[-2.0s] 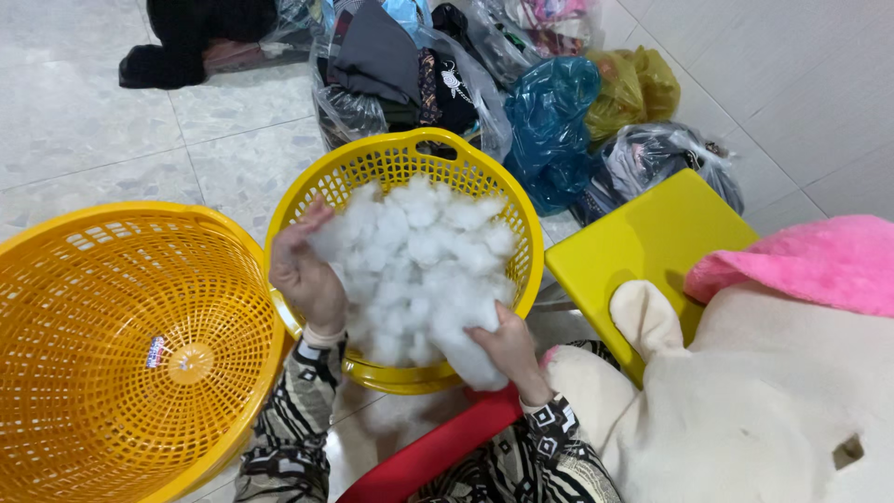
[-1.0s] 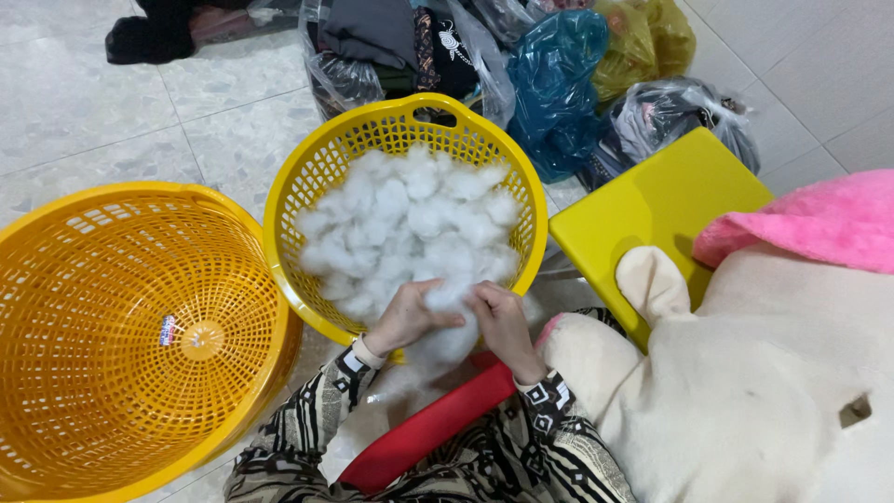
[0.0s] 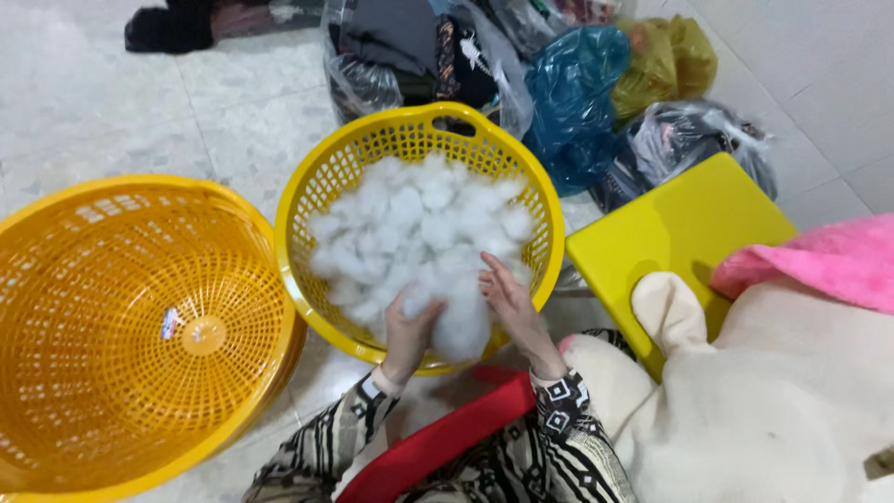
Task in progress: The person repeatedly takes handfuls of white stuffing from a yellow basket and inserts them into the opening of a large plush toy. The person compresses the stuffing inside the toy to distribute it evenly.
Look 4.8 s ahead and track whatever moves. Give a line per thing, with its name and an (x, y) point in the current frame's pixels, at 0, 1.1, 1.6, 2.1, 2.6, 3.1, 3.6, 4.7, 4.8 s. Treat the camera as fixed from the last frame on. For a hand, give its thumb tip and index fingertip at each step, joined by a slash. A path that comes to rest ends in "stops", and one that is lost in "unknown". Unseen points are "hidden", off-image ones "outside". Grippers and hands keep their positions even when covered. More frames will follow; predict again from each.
clump of white stuffing: (455, 310) (503, 308) (468, 319) (483, 347) (595, 325) (479, 338) (475, 315) (474, 335) (464, 316)
left hand: (447, 299)/(441, 282) (408, 241)/(374, 194) (476, 324)/(474, 301) (457, 353)/(470, 343) (444, 346)/(436, 311) (485, 321)/(489, 300) (445, 320)/(453, 304) (463, 306)/(481, 298) (437, 278)/(454, 267)
right hand: (479, 281)/(486, 240) (520, 291)/(533, 268) (494, 311)/(502, 317) (559, 307)/(559, 310) (674, 288)/(664, 290) (512, 284)/(508, 279) (594, 272)/(567, 283) (460, 345)/(460, 335) (460, 345)/(476, 322)

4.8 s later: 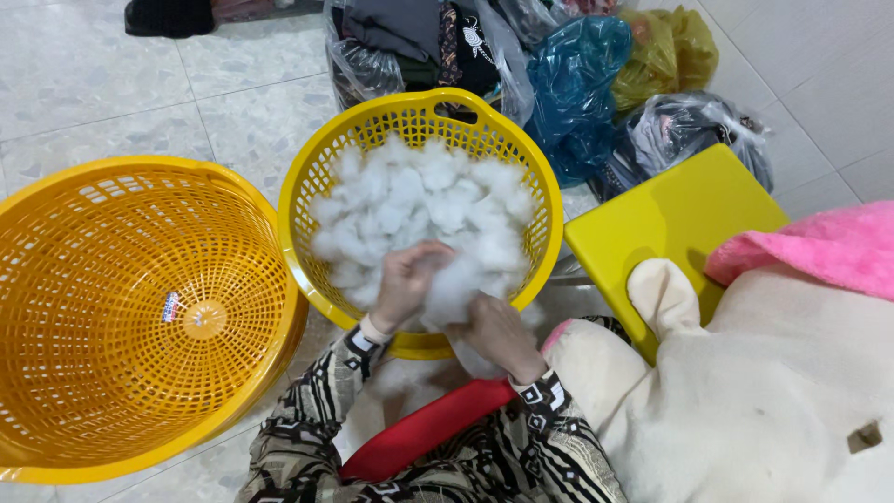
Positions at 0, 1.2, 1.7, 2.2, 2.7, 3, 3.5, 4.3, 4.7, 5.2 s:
clump of white stuffing: (458, 300) (473, 311) (491, 312) (476, 313) (445, 289) (439, 284) (466, 285) (506, 285) (508, 284) (475, 282)
left hand: (432, 263)/(449, 252) (426, 239)/(445, 252) (425, 242)/(410, 204) (485, 308)/(490, 283) (441, 297)/(439, 270) (443, 314)/(420, 249) (446, 287)/(449, 255) (308, 207)/(336, 171) (449, 216)/(431, 176) (491, 299)/(491, 263)
right hand: (454, 330)/(469, 308) (468, 313)/(466, 297) (489, 292)/(494, 268) (502, 273)/(507, 249) (488, 256)/(505, 222) (489, 265)/(495, 239) (450, 310)/(472, 263) (502, 292)/(502, 271) (504, 284)/(504, 268) (492, 284)/(509, 250)

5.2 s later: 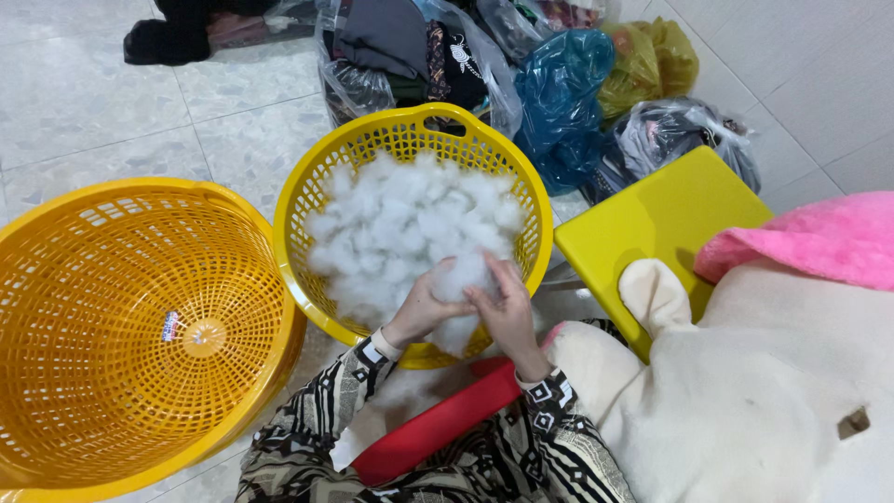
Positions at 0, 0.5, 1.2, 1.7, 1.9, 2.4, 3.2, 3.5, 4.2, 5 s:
clump of white stuffing: (458, 291) (465, 317) (443, 282) (474, 298) (470, 286) (501, 279) (441, 289) (416, 285) (437, 306) (483, 295)
left hand: (474, 307)/(473, 271) (451, 347)/(464, 327) (423, 285)/(443, 293) (453, 267)/(473, 263) (374, 245)/(390, 249) (412, 293)/(402, 246) (419, 292)/(421, 268) (409, 289)/(399, 269) (426, 267)/(442, 270) (462, 299)/(449, 241)
right hand: (474, 292)/(489, 258) (528, 248)/(522, 242) (448, 324)/(459, 254) (467, 310)/(470, 298) (488, 313)/(487, 298) (506, 294)/(508, 271) (587, 278)/(580, 263) (506, 271)/(503, 235) (442, 322)/(436, 300) (492, 285)/(498, 257)

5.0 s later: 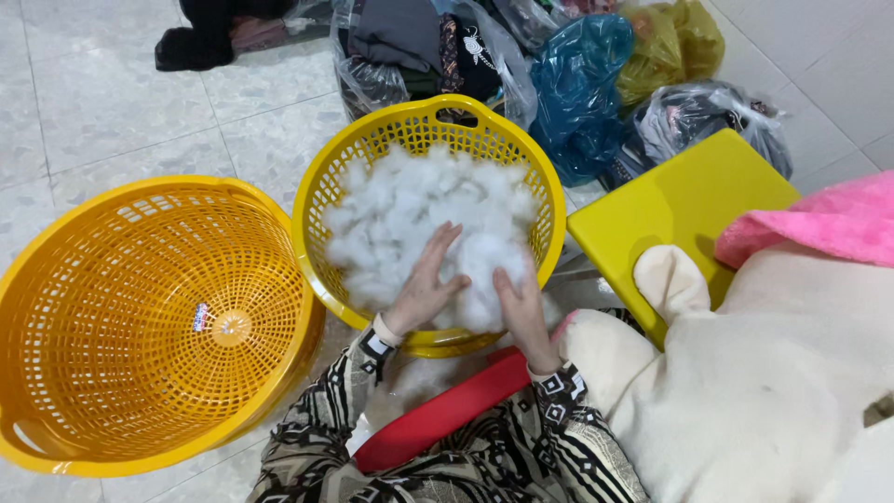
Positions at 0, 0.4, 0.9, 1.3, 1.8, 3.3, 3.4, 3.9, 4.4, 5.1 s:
clump of white stuffing: (489, 279) (474, 268) (421, 286) (406, 253) (443, 298) (441, 288) (416, 272) (416, 260) (439, 280) (486, 288)
left hand: (468, 284)/(454, 228) (485, 295)/(472, 230) (414, 297)/(419, 270) (422, 270)/(401, 247) (428, 252)/(446, 255) (433, 289)/(439, 278) (404, 274)/(412, 264) (385, 257)/(379, 221) (411, 238)/(445, 244) (429, 280)/(413, 226)
right hand: (497, 269)/(502, 242) (492, 280)/(496, 250) (642, 264)/(636, 257) (460, 287)/(465, 254) (455, 305)/(445, 290) (481, 266)/(486, 267) (553, 241)/(547, 245) (466, 278)/(470, 244) (438, 294)/(439, 284) (468, 288)/(471, 259)

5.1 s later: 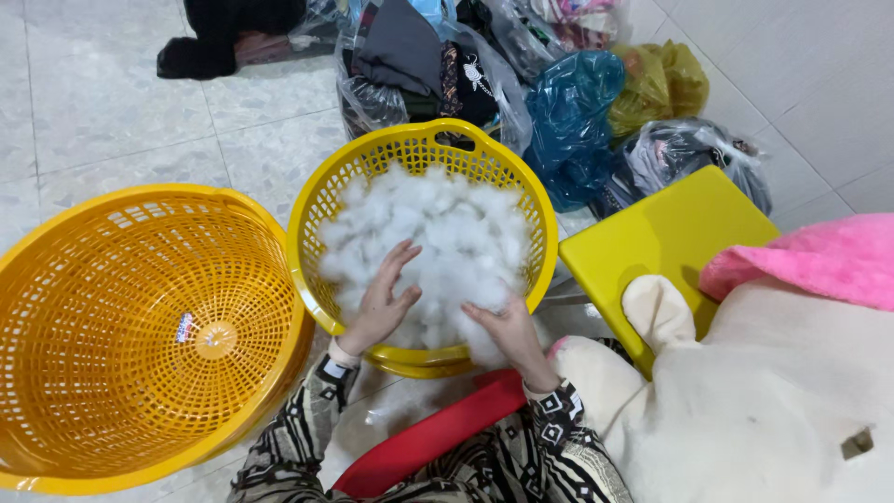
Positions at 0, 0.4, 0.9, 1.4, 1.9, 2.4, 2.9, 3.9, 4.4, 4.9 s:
clump of white stuffing: (483, 310) (455, 291) (449, 323) (421, 285) (401, 266) (465, 310) (459, 315) hidden hidden hidden
cream plush toy with pink hat: (765, 394) (765, 394) (765, 394) (765, 394) (765, 394) (765, 394) (765, 394) (765, 394) (765, 394) (762, 417)
left hand: (428, 301)/(414, 246) (458, 295)/(460, 258) (443, 326)/(453, 313) (405, 287)/(407, 290) (333, 236)/(368, 224) (456, 237)/(435, 181) (463, 283)/(467, 281) (418, 277)/(393, 213) outside/(803, 475) (675, 474)/(679, 395)
right hand: (466, 310)/(470, 281) (448, 318)/(470, 265) (497, 290)/(492, 276) (468, 283)/(478, 254) (450, 318)/(455, 309) (460, 327)/(493, 279) (463, 309)/(479, 280) (497, 292)/(514, 234) outside outside

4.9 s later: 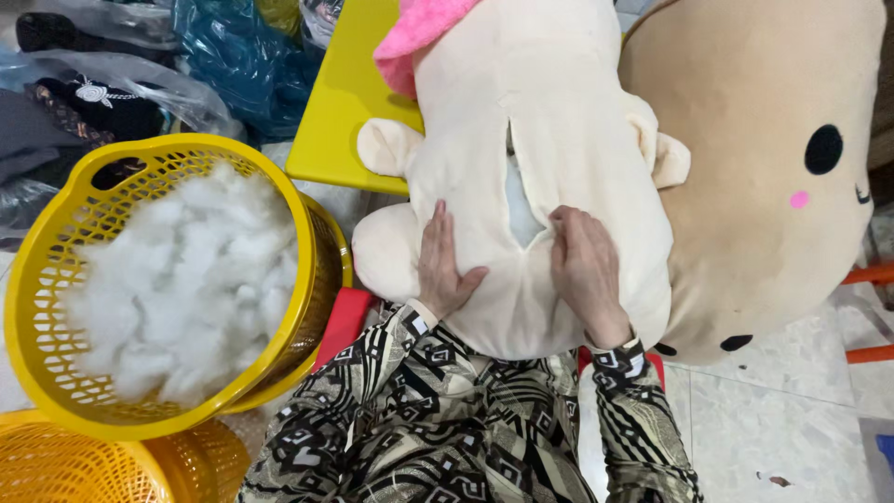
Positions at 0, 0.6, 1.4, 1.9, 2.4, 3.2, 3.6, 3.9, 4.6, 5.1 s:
cream plush toy with pink hat: (524, 175) (522, 164) (528, 157) (536, 152) (541, 165) (493, 180) stops
clump of white stuffing: (521, 207) (516, 180) (560, 199) (570, 194) (427, 234) (225, 291) (282, 269) (240, 306) (245, 332) (188, 346)
left hand: (487, 270)/(446, 215) (483, 281)/(435, 223) (541, 274)/(508, 151) (580, 270)/(519, 167) (547, 265)/(499, 170) (55, 328)/(80, 293) (203, 371)/(134, 353) (234, 343)/(171, 314) (285, 347)/(256, 313) (223, 343)/(224, 333)
right hand: (561, 235)/(555, 217) (517, 189)/(516, 179) (570, 234)/(590, 199) (599, 165)/(603, 157) unknown

